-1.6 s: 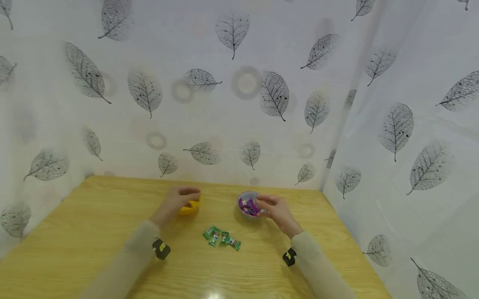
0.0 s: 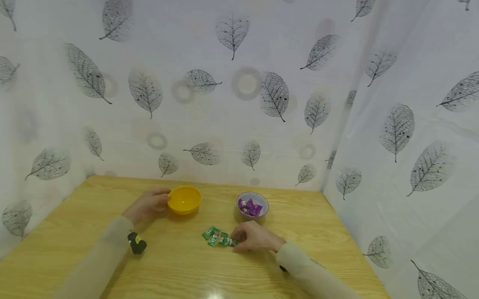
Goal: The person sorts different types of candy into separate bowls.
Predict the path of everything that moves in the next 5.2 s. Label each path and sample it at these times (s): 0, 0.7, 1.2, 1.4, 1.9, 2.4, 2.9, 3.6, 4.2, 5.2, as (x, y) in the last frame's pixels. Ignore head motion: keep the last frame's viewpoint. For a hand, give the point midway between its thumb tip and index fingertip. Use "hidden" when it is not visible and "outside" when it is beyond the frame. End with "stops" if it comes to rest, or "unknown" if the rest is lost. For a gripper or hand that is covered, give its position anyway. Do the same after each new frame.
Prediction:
green wrapped candy: (233, 243) (231, 243) (229, 237) (224, 229) (214, 217) (207, 200) (197, 195) (186, 205) stops
right hand: (231, 246) (233, 245) (232, 240) (227, 234) (215, 220) (209, 203) (199, 200) (195, 201) (202, 206) (221, 238)

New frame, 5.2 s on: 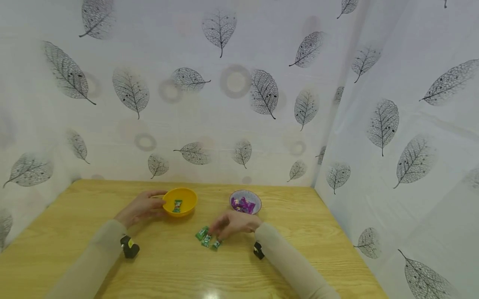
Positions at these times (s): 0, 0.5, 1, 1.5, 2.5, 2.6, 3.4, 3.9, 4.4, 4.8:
green wrapped candy: (217, 243) (217, 243) (217, 242) (215, 240) (206, 221) (204, 219) (191, 203) (183, 209) stops
right hand: (214, 238) (217, 242) (217, 244) (216, 243) (206, 224) (204, 222) (192, 206) (189, 203) (194, 210) (198, 222)

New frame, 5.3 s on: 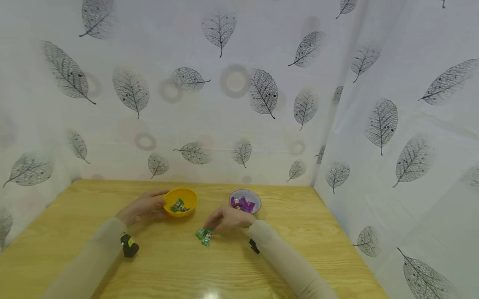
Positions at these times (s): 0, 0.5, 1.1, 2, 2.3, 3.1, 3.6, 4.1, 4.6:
green wrapped candy: (207, 238) (207, 239) (208, 238) (206, 232) (205, 227) (196, 205) (191, 202) (189, 198) (183, 206)
right hand: (208, 232) (209, 235) (208, 238) (208, 233) (206, 229) (197, 208) (191, 205) stops

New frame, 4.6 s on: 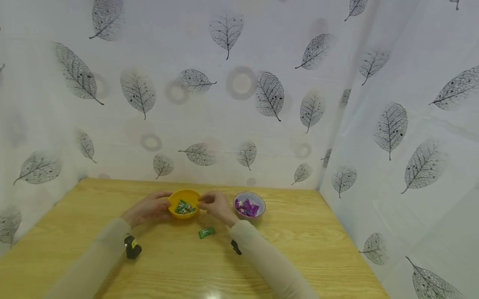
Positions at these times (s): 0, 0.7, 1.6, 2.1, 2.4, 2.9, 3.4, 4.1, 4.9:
green wrapped candy: (207, 233) (207, 233) (207, 233) (207, 233) (208, 234) (207, 234) (205, 228) (198, 211) (193, 204)
right hand: (197, 203) (198, 210) (208, 228) (208, 234) (209, 234) (209, 234) (206, 230) (199, 212) (193, 205)

